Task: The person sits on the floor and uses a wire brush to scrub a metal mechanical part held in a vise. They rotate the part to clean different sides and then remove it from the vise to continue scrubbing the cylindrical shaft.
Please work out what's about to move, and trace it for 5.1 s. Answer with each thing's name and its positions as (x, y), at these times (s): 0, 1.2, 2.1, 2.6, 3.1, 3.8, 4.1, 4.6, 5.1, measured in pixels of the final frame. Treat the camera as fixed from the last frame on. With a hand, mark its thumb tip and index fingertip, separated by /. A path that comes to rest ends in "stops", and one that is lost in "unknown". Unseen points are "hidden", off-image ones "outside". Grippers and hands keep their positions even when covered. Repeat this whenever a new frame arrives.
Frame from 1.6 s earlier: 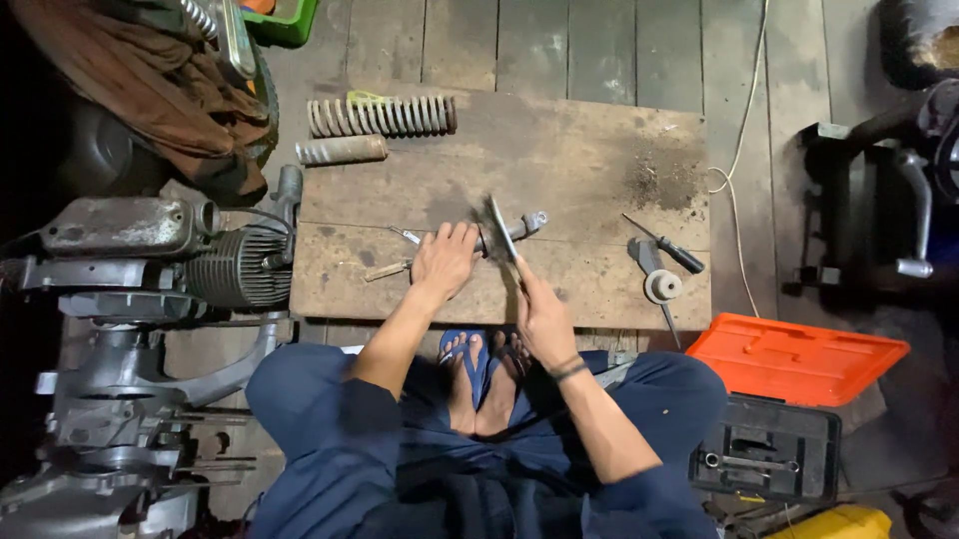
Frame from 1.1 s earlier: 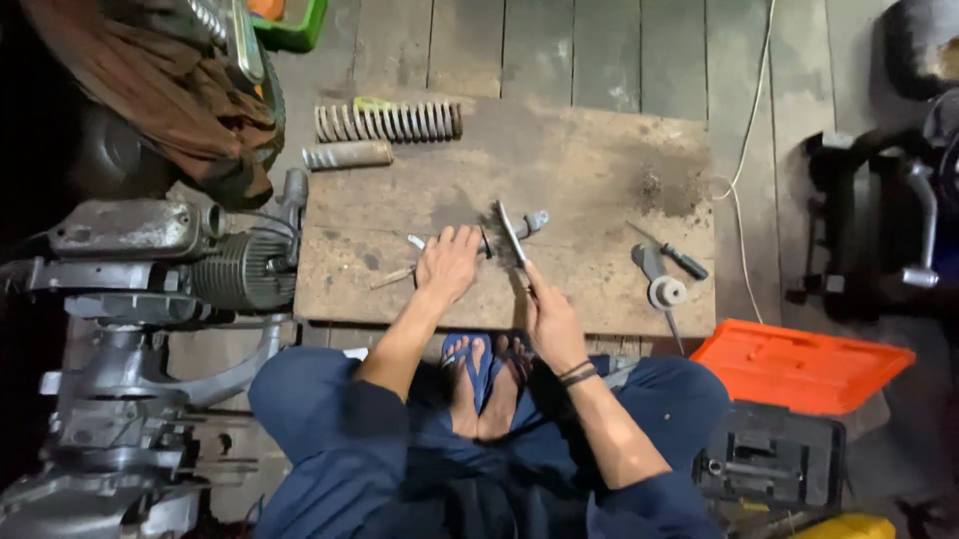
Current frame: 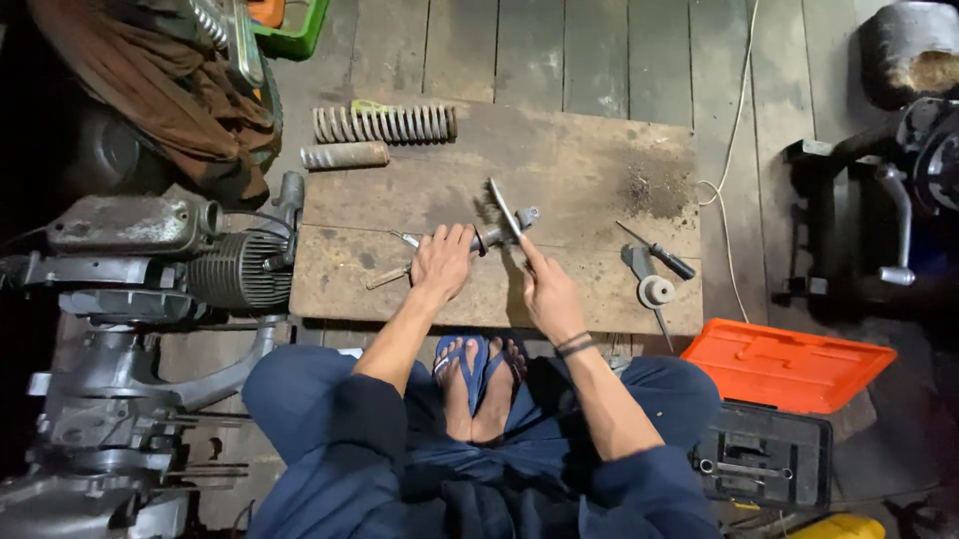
wire brush: (509, 220) (527, 245) (509, 215) (506, 211) (502, 205) (528, 264) (506, 205) (505, 206) (499, 212)
right hand: (530, 276)/(523, 242) (535, 291)/(532, 255) (525, 275)/(519, 241) (521, 269)/(516, 236) (518, 271)/(514, 234) (536, 312)/(533, 278) (518, 268)/(517, 234) (514, 267)/(514, 236) (509, 269)/(509, 239)

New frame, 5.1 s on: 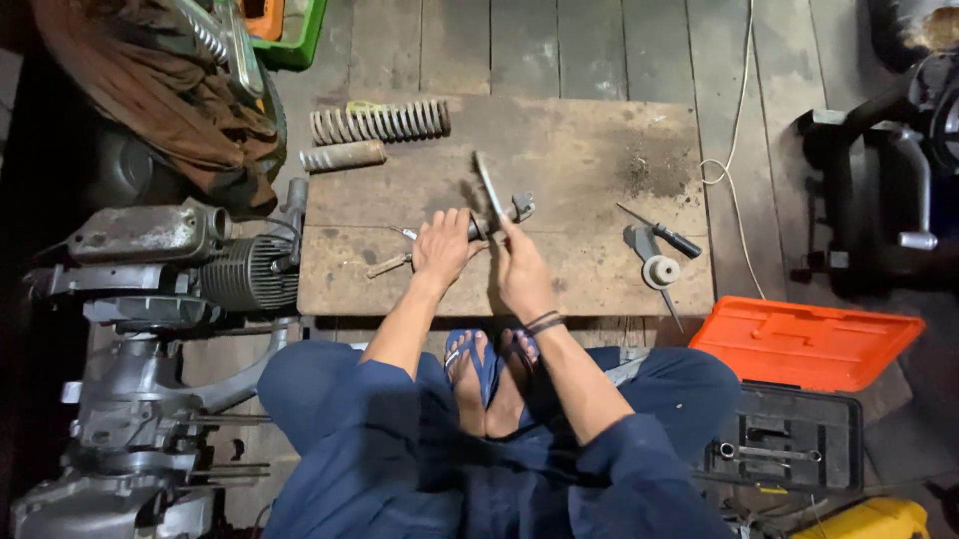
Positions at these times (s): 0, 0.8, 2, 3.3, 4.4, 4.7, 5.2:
wire brush: (491, 195) (507, 249) (500, 195) (503, 244) (509, 251) (486, 196) (496, 224)
right hand: (505, 251)/(504, 221) (525, 295)/(518, 266) (515, 258)/(510, 224) (523, 294)/(515, 263) (526, 307)/(517, 274) (505, 257)/(492, 221) (516, 278)/(508, 247)

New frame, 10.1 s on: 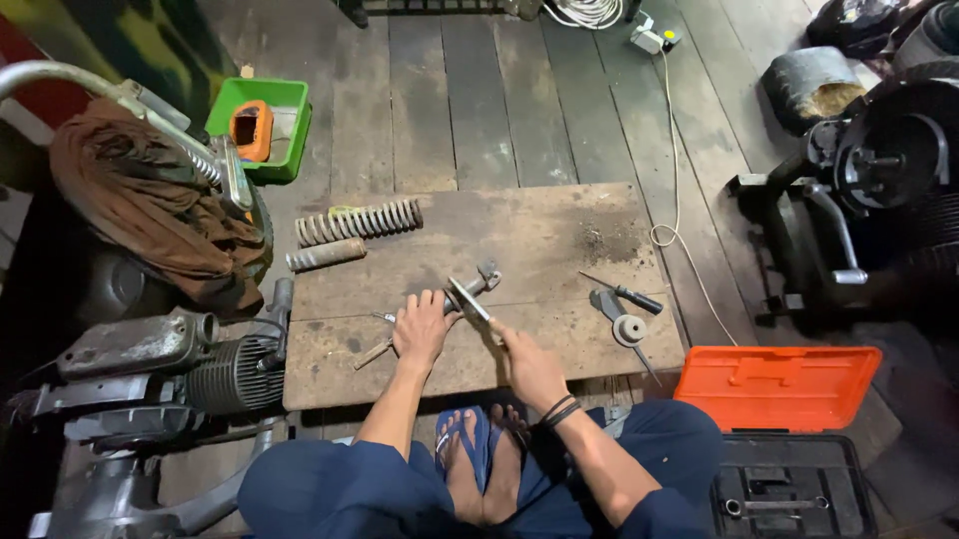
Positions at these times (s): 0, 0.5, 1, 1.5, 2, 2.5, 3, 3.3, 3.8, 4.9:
wire brush: (474, 305) (473, 304) (474, 303) (489, 291) (480, 304) (472, 303) (491, 288) (485, 280) (478, 295) (472, 278)
right hand: (505, 351)/(493, 323) (507, 352)/(492, 322) (504, 350)/(495, 321) (513, 344)/(503, 313) (508, 351)/(496, 322) (500, 350)/(492, 326) (514, 340)/(502, 310) (506, 333)/(497, 310) (507, 344)/(495, 314) (494, 325)/(483, 296)

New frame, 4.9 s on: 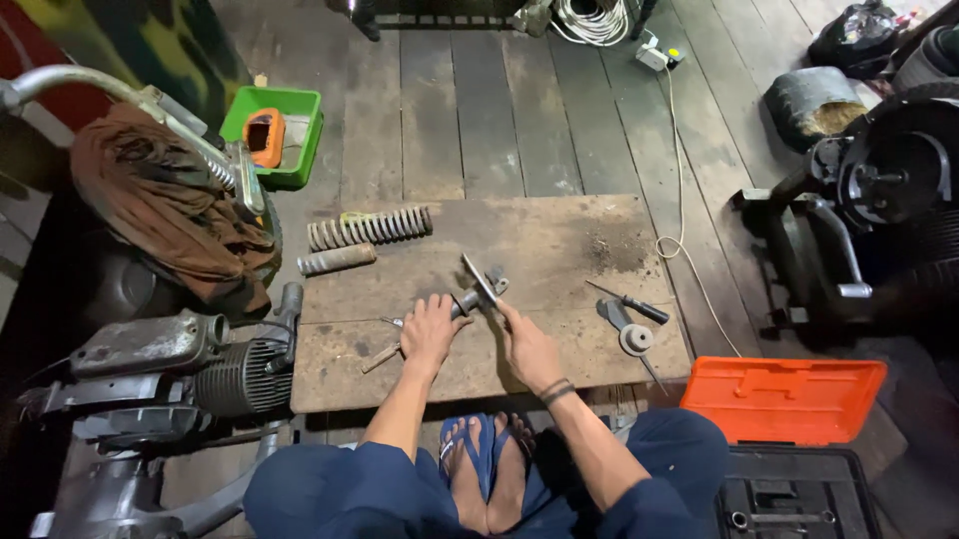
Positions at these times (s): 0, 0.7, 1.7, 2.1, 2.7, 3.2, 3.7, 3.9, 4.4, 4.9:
wire brush: (482, 283) (474, 272) (488, 308) (473, 280) (469, 270) (478, 275) (491, 313) (469, 268) (493, 305) (488, 319)
right hand: (503, 331)/(493, 301) (495, 320)/(486, 290) (516, 356)/(506, 329) (498, 330)/(487, 298) (493, 315)/(483, 285) (500, 326)/(493, 294) (516, 360)/(509, 329) (493, 324)/(481, 285) (520, 357)/(508, 323) (515, 371)/(503, 336)

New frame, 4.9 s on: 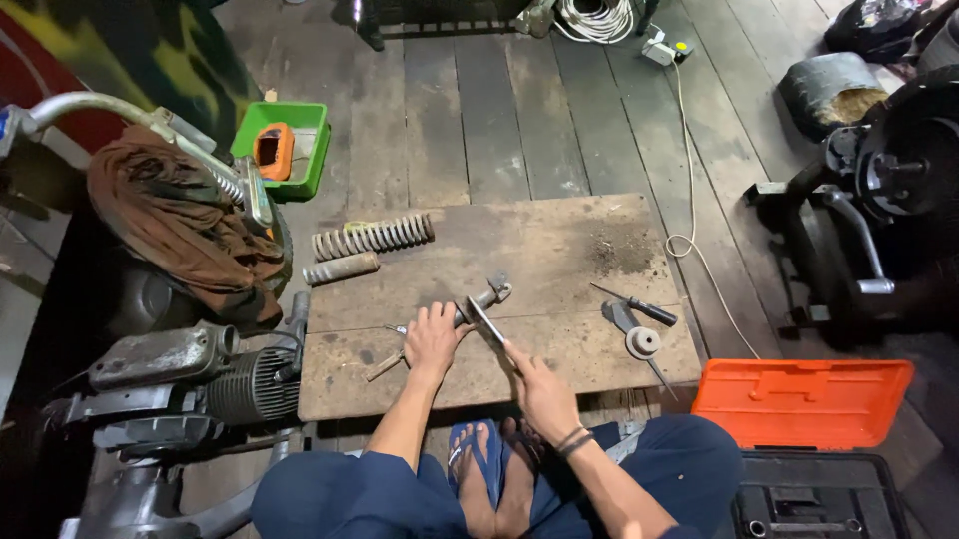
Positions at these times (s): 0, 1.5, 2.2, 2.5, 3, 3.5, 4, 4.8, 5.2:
wire brush: (489, 326) (494, 334) (501, 335) (465, 273) (491, 322) (479, 314) (465, 285) (463, 286) (500, 307)
right hand: (516, 378)/(503, 343) (522, 380)/(507, 346) (526, 383)/(518, 351) (493, 331)/(484, 297) (520, 370)/(507, 339) (505, 363)/(494, 333) (489, 333)/(479, 304) (491, 333)/(480, 301) (521, 360)/(516, 327)

